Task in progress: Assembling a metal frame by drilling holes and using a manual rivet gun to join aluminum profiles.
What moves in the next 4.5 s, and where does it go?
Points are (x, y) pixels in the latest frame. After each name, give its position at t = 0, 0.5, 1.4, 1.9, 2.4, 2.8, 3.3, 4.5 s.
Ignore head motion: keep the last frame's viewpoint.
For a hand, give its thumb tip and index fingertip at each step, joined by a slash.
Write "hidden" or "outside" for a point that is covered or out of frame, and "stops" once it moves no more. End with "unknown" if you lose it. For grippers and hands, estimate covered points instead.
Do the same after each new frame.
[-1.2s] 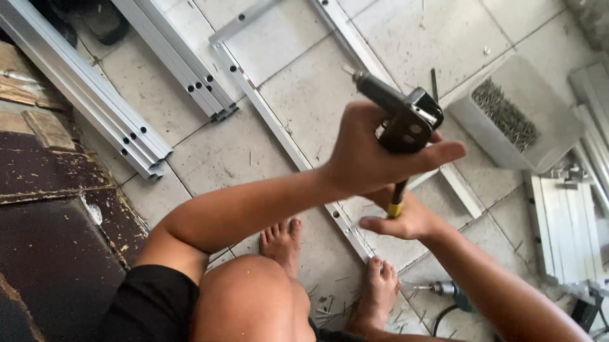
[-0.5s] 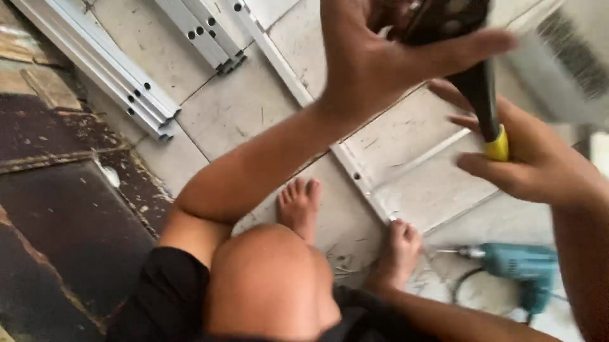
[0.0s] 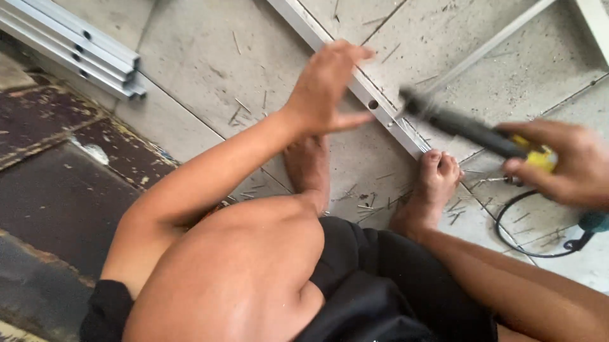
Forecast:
black rivet gun with yellow grips: (476, 131) (454, 163) (453, 149) (453, 162) (446, 149) (448, 168) (457, 164) (452, 155)
left hand: (374, 115)/(371, 58) (351, 134)/(384, 79) (409, 173)/(433, 128) (417, 147)/(440, 137) (405, 160)/(432, 141) (400, 157)/(431, 151) (410, 150)/(434, 149) (411, 155)/(427, 148)
right hand: (507, 167)/(499, 129) (484, 191)/(481, 149) (467, 168)/(511, 160) (501, 206)/(495, 154) (477, 164)/(478, 156) (486, 201)/(483, 145) (492, 201)/(497, 161) (462, 167)/(477, 166)

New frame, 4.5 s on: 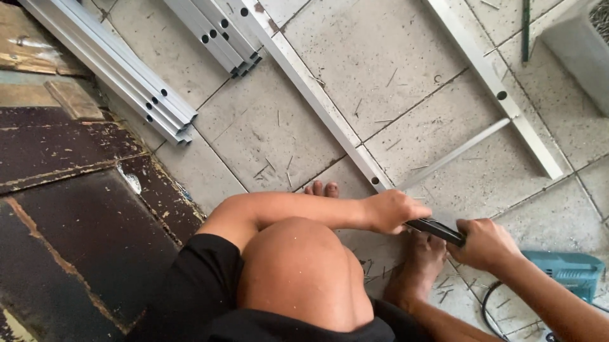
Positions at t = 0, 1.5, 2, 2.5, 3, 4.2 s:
black rivet gun with yellow grips: (440, 229) (598, 224) outside outside hidden hidden
ladder-like aluminum frame: (455, 153) (455, 153) (449, 113) (415, 98) (398, 91) outside
left hand: (407, 225)/(420, 219) (404, 196)/(424, 162) (377, 149)/(377, 142) (332, 128)/(321, 118) (333, 116)/(319, 126) (323, 116)/(316, 79)
right hand: (448, 241)/(460, 243) (398, 260)/(423, 234) unknown

